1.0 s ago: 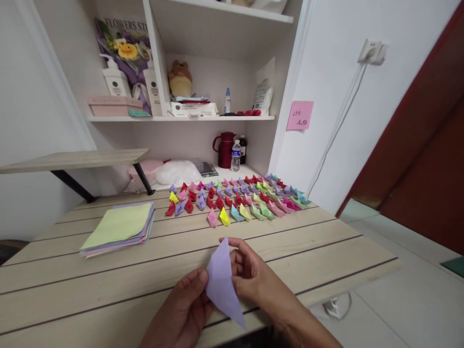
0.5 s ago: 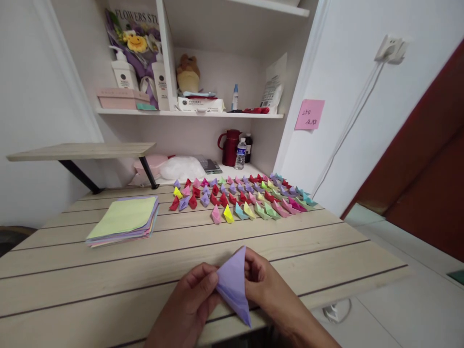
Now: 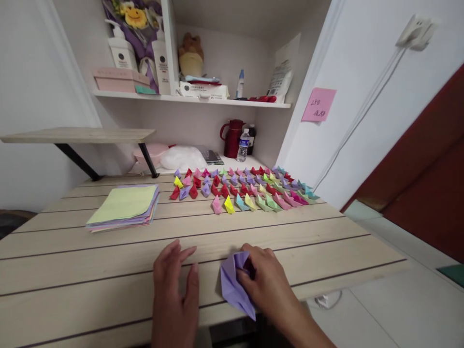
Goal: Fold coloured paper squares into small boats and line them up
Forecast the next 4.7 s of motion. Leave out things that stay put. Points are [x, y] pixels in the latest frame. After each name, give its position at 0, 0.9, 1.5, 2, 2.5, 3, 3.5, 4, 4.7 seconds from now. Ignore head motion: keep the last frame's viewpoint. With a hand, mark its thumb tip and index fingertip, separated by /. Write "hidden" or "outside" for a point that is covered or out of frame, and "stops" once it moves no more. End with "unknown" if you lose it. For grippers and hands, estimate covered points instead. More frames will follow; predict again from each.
purple folded paper: [235, 282] [231, 283] [236, 281] [231, 272] [224, 272] [223, 277] [228, 279] [228, 279] [232, 301]
left hand: [196, 265]/[196, 251] [226, 292]/[213, 260] [222, 297]/[224, 281] [219, 292]/[225, 275] [218, 296]/[230, 289] [214, 300]/[221, 280] [227, 309]/[226, 297] [232, 311]/[232, 298] [221, 326]/[227, 313]
right hand: [243, 270]/[243, 272] [244, 279]/[228, 251] [235, 287]/[226, 273] [247, 312]/[234, 290] [244, 315]/[227, 277] [247, 328]/[228, 281] [250, 336]/[232, 283] [259, 318]/[244, 289] [250, 332]/[235, 290]

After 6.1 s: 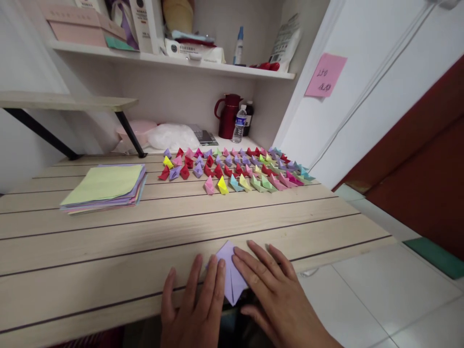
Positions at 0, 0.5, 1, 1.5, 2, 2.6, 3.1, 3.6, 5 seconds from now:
purple folded paper: [231, 274] [231, 277] [231, 280] [233, 280] [234, 281] [234, 281] [235, 279] [232, 280] [234, 289]
left hand: [215, 291]/[226, 266] [223, 298]/[223, 270] [222, 330]/[232, 296] [228, 332]/[226, 311] [216, 319]/[232, 299] [218, 301]/[236, 283] [214, 298]/[229, 280] [219, 302]/[229, 282] [215, 303]/[229, 276]
right hand: [247, 299]/[232, 264] [245, 296]/[237, 267] [252, 290]/[234, 258] [255, 293]/[234, 257] [254, 295]/[235, 258] [251, 318]/[240, 275] [238, 304]/[241, 258] [242, 269]/[246, 276] [253, 286]/[236, 273]

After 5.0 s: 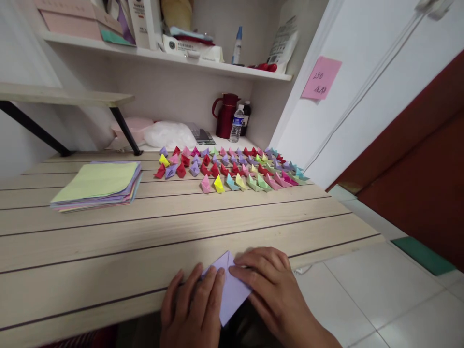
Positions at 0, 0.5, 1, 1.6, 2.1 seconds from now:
left hand: [210, 300]/[223, 274] [226, 309]/[226, 294] [229, 307]/[230, 281] [205, 300]/[224, 273] [205, 291]/[226, 268]
right hand: [247, 284]/[231, 271] [238, 262]/[239, 267] [213, 272]/[202, 263] [244, 291]/[228, 273] [243, 284]/[233, 274]

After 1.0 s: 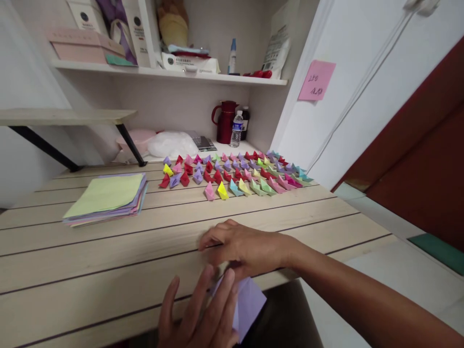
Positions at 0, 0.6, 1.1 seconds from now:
purple folded paper: [244, 304] [237, 299] [237, 289]
left hand: [240, 317]/[239, 291] [215, 311]/[233, 282] [215, 301]/[234, 277]
right hand: [221, 281]/[210, 273] [254, 300]/[237, 282] [253, 293]/[242, 283]

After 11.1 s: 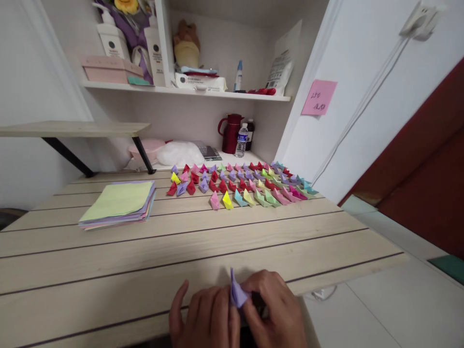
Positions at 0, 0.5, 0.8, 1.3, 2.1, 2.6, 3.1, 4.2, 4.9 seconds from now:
purple folded paper: [237, 291] [239, 279] [241, 284] [242, 289] [249, 285] [249, 287] [250, 296] [245, 289] [250, 286]
right hand: [251, 294]/[246, 300] [251, 275]/[252, 285] [252, 285]/[252, 296] [249, 288]/[242, 277] [259, 291]/[239, 268] [267, 292]/[250, 264] [264, 292]/[249, 283] [255, 284]/[242, 280] [275, 294]/[249, 276]

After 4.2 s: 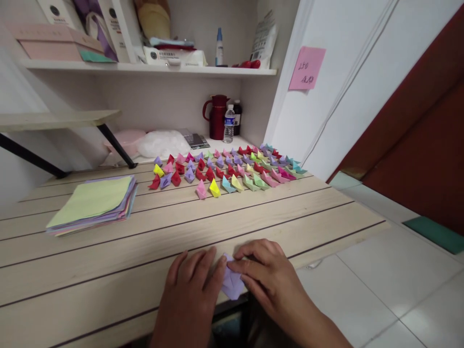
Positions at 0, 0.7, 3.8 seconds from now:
left hand: [215, 279]/[227, 262] [219, 288]/[235, 276] unknown
right hand: [242, 270]/[229, 269] [262, 278]/[235, 264] [249, 272]/[244, 274]

